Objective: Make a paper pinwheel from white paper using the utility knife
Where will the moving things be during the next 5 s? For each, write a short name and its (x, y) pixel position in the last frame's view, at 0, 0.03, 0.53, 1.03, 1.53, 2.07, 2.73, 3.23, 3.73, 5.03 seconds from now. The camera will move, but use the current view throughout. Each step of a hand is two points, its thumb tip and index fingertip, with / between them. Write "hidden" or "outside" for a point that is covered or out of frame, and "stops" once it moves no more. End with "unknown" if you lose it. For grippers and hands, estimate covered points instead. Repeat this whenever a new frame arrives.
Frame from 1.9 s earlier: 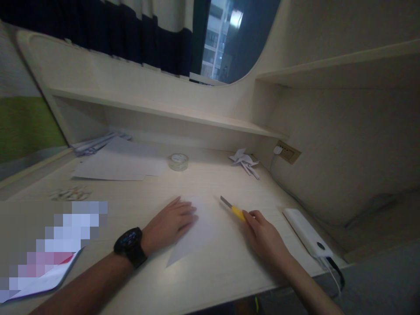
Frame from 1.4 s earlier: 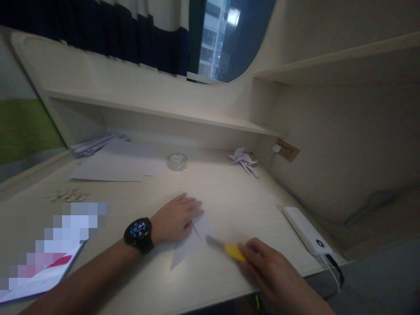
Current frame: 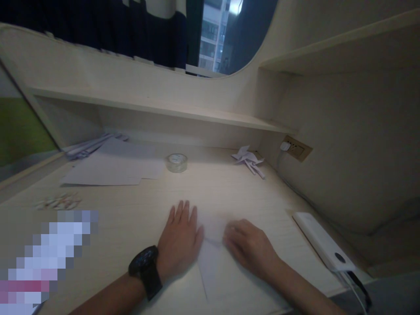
yellow utility knife: hidden hidden (230, 237) (224, 254) (226, 264) (222, 266) (226, 259) (225, 258) (220, 244) (218, 239)
left hand: (201, 228)/(198, 209) (202, 228)/(198, 209) (199, 232)/(200, 212) (207, 232)/(202, 210) (202, 236)/(207, 216) (202, 239)/(207, 215) stops
right hand: (228, 239)/(226, 240) (229, 238)/(226, 239) (235, 243)/(231, 240) (231, 264)/(224, 252) (231, 279)/(228, 267) (230, 284)/(224, 273) (233, 282)/(227, 269) (232, 275)/(227, 264) (227, 264)/(224, 253) (228, 260)/(224, 249)

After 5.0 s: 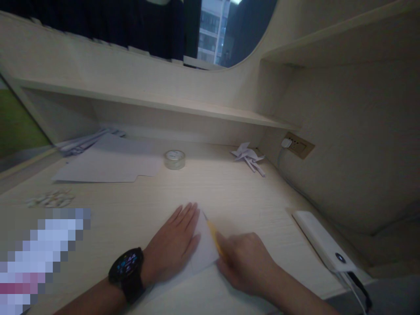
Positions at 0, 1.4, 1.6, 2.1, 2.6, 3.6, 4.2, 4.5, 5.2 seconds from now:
yellow utility knife: (215, 238) (239, 201) (238, 202) (245, 209) stops
white paper piece: (203, 247) (187, 232) (186, 227) (179, 226) (182, 223) (185, 209) (194, 211) stops
triangular white paper piece: hidden hidden hidden hidden (155, 195) (138, 191) (128, 207) stops
left hand: (199, 236)/(201, 212) (189, 221)/(188, 202) (182, 218)/(182, 208) (167, 248)/(177, 224) (162, 203)/(161, 192) (167, 205)/(172, 201) (183, 221)/(186, 218) (180, 219)/(186, 214) (179, 213)/(180, 218)
right hand: (224, 259)/(221, 248) (244, 213)/(243, 205) (244, 213)/(244, 202) (184, 232)/(179, 211) (195, 225)/(189, 207) (205, 215)/(199, 203) (209, 214)/(202, 210) (209, 215)/(203, 214) (213, 209)/(207, 210)

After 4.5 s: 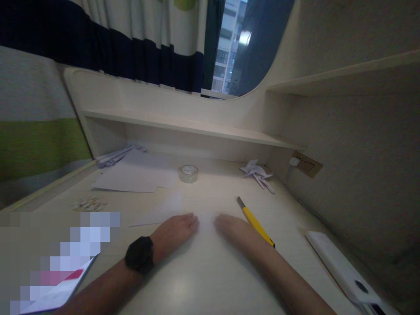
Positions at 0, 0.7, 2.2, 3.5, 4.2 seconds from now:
white paper piece: (207, 224) (208, 221) (208, 222) (208, 217) (209, 208)
left hand: (194, 230)/(199, 226) (195, 223)/(195, 229) (198, 215)/(193, 222) (200, 218)/(201, 213) (199, 214)/(197, 220)
right hand: (221, 228)/(215, 228) (225, 223)/(219, 224) (220, 218)/(219, 207) (222, 214)/(218, 215) (224, 212)/(224, 212)

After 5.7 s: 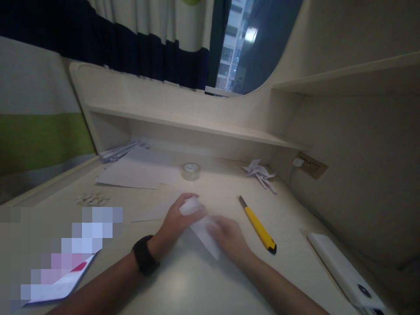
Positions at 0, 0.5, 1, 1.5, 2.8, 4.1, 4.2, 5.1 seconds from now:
white paper piece: (202, 227) (206, 238) (207, 231) (206, 229) (205, 233) (206, 227) stops
left hand: (204, 210)/(198, 199) (204, 227)/(205, 233) (202, 219)/(205, 220) (202, 220)/(204, 218) (200, 226)/(203, 226) (200, 222)/(205, 217) (201, 222)/(205, 220) (197, 222)/(205, 218)
right hand: (207, 225)/(203, 226) (214, 235)/(213, 241) (216, 224)/(213, 211) (218, 224)/(213, 219) (214, 225)/(212, 222) (216, 224)/(214, 219) (216, 224)/(213, 220) (222, 224)/(217, 218)

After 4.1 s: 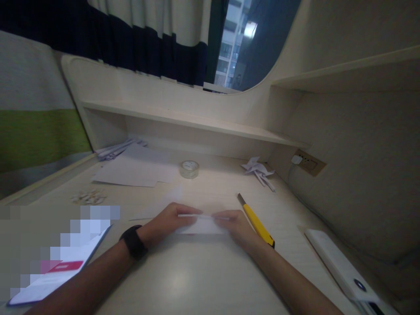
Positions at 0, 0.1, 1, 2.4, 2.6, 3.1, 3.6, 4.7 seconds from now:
left hand: (198, 220)/(203, 214) (199, 220)/(203, 217) (195, 219)/(203, 215) (201, 221)/(203, 226) (199, 219)/(202, 226) (199, 217)/(200, 225) (197, 218)/(201, 220) (195, 217)/(200, 212)
right hand: (214, 221)/(212, 217) (214, 221)/(212, 217) (220, 221)/(215, 216) (214, 223)/(212, 221) (213, 221)/(211, 222) (215, 220)/(212, 223) (216, 220)/(214, 228) (219, 217)/(218, 225)

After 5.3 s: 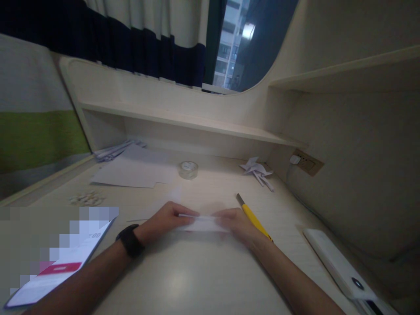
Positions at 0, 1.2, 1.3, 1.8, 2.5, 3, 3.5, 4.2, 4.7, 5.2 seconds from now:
left hand: (195, 220)/(199, 217) (196, 218)/(201, 216) (197, 218)/(200, 217) (199, 221)/(201, 220) (197, 216)/(200, 224) (198, 220)/(203, 220) (196, 223)/(202, 221) (197, 223)/(200, 225) (199, 219)/(198, 229) (199, 224)/(200, 224)
right hand: (216, 223)/(211, 219) (214, 221)/(209, 216) (213, 222)/(208, 216) (215, 218)/(210, 218) (214, 219)/(210, 222) (217, 220)/(212, 228) (217, 222)/(209, 222) (215, 224)/(210, 221) (216, 220)/(215, 230) (209, 227)/(208, 230)

